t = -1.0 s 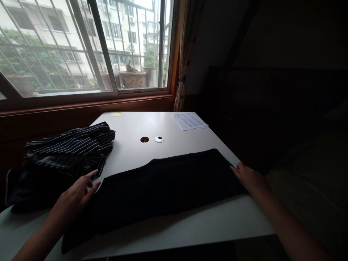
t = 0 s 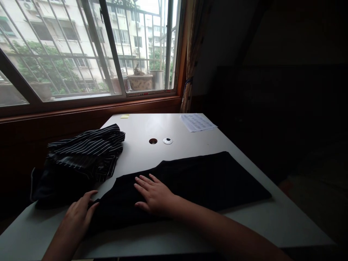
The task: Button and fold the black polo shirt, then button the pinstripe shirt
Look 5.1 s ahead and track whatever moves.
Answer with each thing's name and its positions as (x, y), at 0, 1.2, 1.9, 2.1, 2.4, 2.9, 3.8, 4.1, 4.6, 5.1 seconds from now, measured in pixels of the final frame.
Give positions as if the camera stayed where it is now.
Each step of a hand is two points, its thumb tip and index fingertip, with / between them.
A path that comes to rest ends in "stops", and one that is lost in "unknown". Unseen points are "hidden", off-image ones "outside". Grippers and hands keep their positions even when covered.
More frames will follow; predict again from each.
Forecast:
black polo shirt: (179, 186) (179, 191) (179, 191) (179, 191) (179, 191) (179, 191) (180, 188) (184, 187) (186, 186) (187, 185)
left hand: (96, 202)/(97, 194) (136, 191)/(133, 175) (166, 198)/(165, 179) stops
right hand: (137, 206)/(135, 185) (220, 159)/(220, 153) (195, 183)/(191, 167) (216, 167)/(213, 156) (219, 162)/(218, 152) (221, 159)/(220, 151) (231, 153)/(226, 151) (229, 154)/(226, 153) (227, 153)/(226, 154) (227, 150)/(225, 152)

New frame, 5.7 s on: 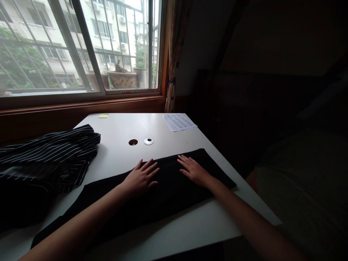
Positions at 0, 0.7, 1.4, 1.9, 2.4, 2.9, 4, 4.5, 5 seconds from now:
black polo shirt: (155, 194) (155, 194) (155, 194) (144, 193) (148, 191) (151, 195) (133, 203) (165, 196) (166, 195)
left hand: (157, 181)/(161, 168) (159, 216)/(167, 195) (112, 224)/(123, 202) unknown
right hand: (182, 170)/(177, 160) (172, 187)/(169, 170) (217, 175)/(214, 166) (222, 177)/(228, 181) (228, 172)/(228, 169) (232, 157)/(229, 154) (179, 194)/(176, 179) (198, 172)/(196, 169) (182, 226)/(177, 220)

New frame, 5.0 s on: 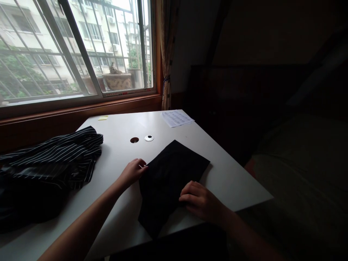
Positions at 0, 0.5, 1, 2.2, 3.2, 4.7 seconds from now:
black polo shirt: (170, 181) (170, 181) (170, 182) (164, 191) (163, 185) (163, 183)
left hand: (148, 168)/(147, 167) (147, 168)/(145, 167) (149, 163)/(147, 158) (125, 189)/(137, 179) (172, 229)/(175, 196) (158, 212)/(163, 204)
right hand: (185, 205)/(181, 201) (191, 206)/(185, 205) (193, 197)/(188, 195) (168, 259)/(168, 259) (160, 167)/(157, 155) (176, 137)/(173, 137)

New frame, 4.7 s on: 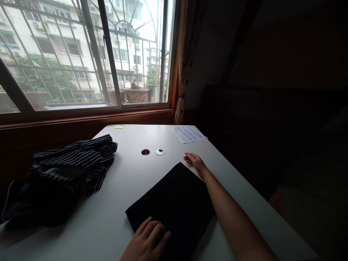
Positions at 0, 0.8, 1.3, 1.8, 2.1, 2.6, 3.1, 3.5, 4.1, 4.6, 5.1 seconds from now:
black polo shirt: (173, 207) (156, 197) (158, 203) (157, 198) (157, 198) (157, 197) (155, 194) stops
left hand: (166, 244)/(172, 234) (115, 194)/(128, 187) (165, 190)/(165, 175) (148, 173)/(147, 162) unknown
right hand: (188, 155)/(185, 154) (184, 159)/(181, 160) (182, 175)/(180, 170) (186, 172)/(183, 170) (180, 173)/(176, 172) (171, 182)/(169, 181) (191, 165)/(191, 167) (196, 163)/(193, 161) (169, 183)/(170, 171) (176, 180)/(176, 169) (181, 173)/(184, 163)

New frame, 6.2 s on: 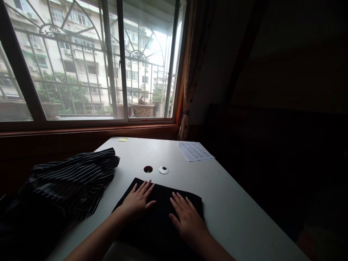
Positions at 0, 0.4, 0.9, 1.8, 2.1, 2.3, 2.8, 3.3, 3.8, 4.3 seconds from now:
black polo shirt: (159, 217) (157, 220) (155, 221) (155, 221) (155, 221) (155, 221) (155, 221) (155, 221) (155, 221) (157, 224)
left hand: (157, 202)/(155, 185) (153, 211)/(149, 193) (143, 212)/(141, 193) (143, 219)/(151, 203) (147, 230)/(155, 211) (146, 229)/(152, 207) (135, 213)/(135, 196) (130, 205)/(134, 191) (144, 208)/(144, 191) (130, 198)/(131, 186)
right hand: (170, 215)/(169, 198) (171, 218)/(167, 200) (174, 217)/(168, 198) (172, 213)/(169, 196) (161, 243)/(157, 216) (166, 246)/(162, 217) (186, 246)/(183, 215) (199, 231)/(197, 209) (157, 212)/(159, 193) (189, 199)/(191, 188)

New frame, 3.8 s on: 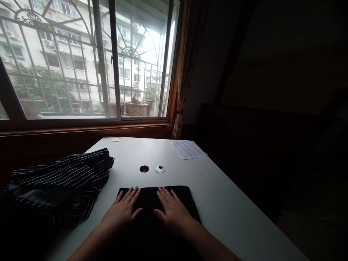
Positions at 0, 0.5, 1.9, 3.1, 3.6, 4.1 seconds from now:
left hand: (142, 208)/(141, 190) (127, 198)/(127, 186) (118, 200)/(121, 187) (148, 226)/(147, 204) (147, 225)/(145, 203) (134, 212)/(129, 196)
right hand: (156, 210)/(157, 192) (186, 196)/(187, 185) (177, 203)/(174, 190) (185, 233)/(183, 206) (168, 211)/(168, 193) (193, 196)/(193, 187)

